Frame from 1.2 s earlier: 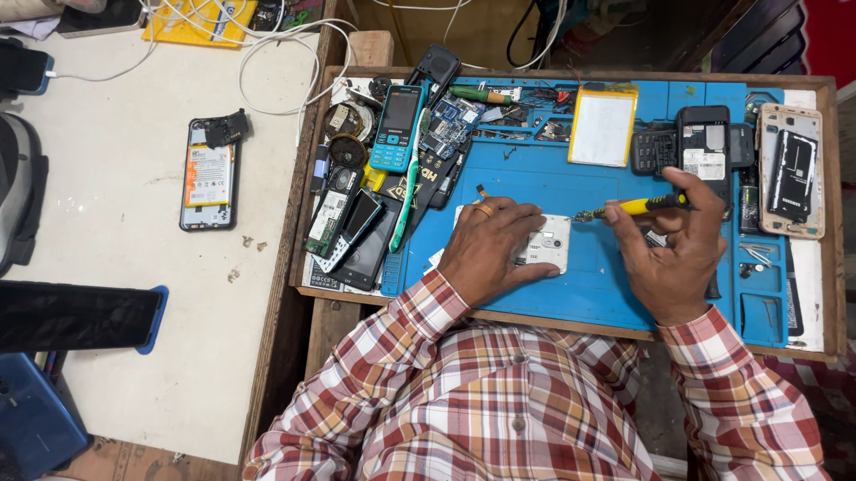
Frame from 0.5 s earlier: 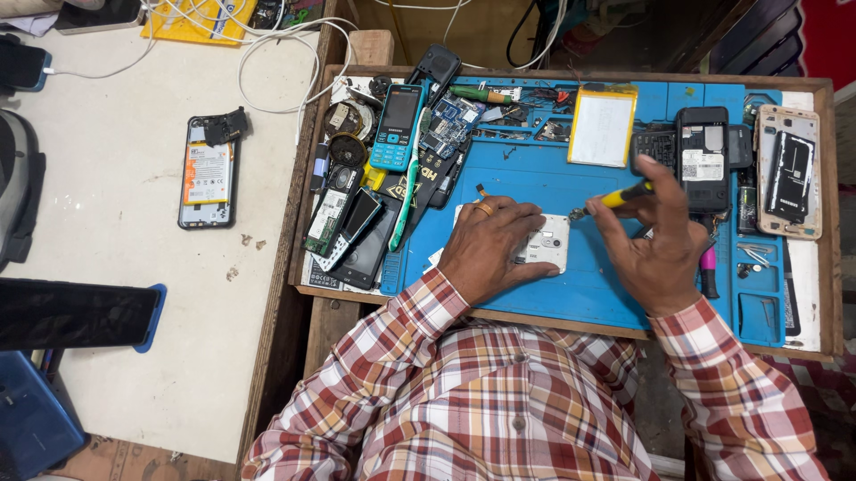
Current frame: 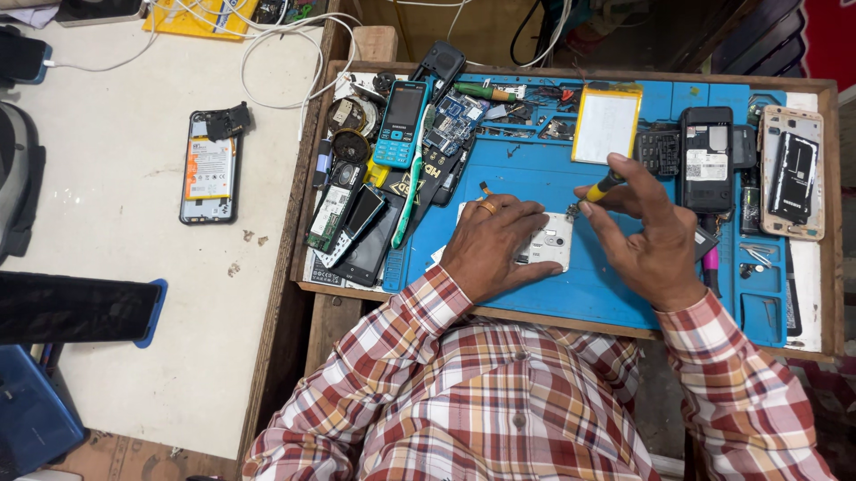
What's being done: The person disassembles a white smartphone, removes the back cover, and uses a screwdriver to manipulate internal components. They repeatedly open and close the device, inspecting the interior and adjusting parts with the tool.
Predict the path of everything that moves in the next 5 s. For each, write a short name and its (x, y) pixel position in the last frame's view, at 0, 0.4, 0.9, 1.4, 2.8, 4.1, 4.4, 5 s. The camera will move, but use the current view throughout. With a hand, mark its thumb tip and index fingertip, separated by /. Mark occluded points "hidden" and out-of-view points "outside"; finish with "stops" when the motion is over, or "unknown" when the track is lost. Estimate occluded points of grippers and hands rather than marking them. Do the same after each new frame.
right hand: (586, 207)/(615, 151) (586, 207)/(627, 148) (579, 208)/(616, 154) (590, 205)/(627, 158) (575, 208)/(622, 157) (583, 207)/(637, 153) stops

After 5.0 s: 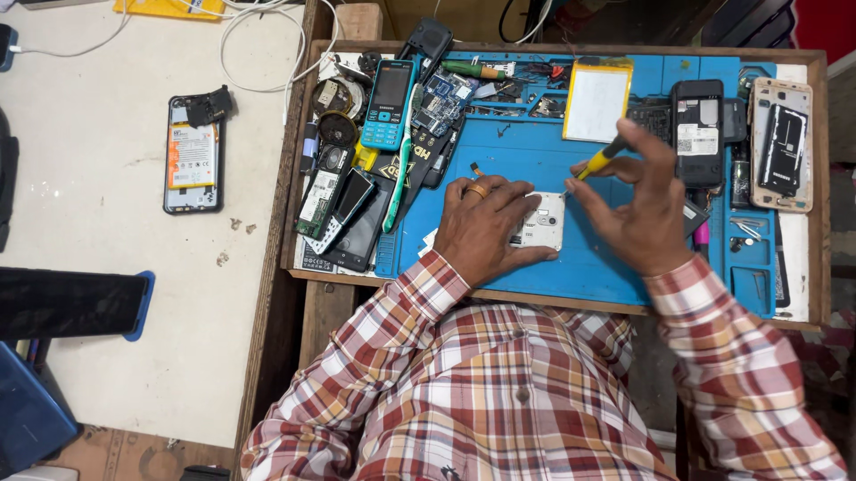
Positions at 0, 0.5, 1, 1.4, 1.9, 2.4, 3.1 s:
yellow and black screwdriver: (598, 162) (642, 154) (659, 154) (616, 154) (601, 160) stops
left hand: (552, 259)/(534, 201) (553, 262)/(530, 190) (553, 253)/(563, 190) (551, 256)/(540, 199) (551, 257)/(541, 200) (552, 258)/(535, 195) (552, 258)/(535, 197)
right hand: (572, 182)/(625, 123) (599, 163)/(690, 116) (618, 166)/(711, 120) (581, 166)/(648, 119) (569, 174)/(629, 120) (561, 178)/(616, 125) (559, 170)/(623, 118)

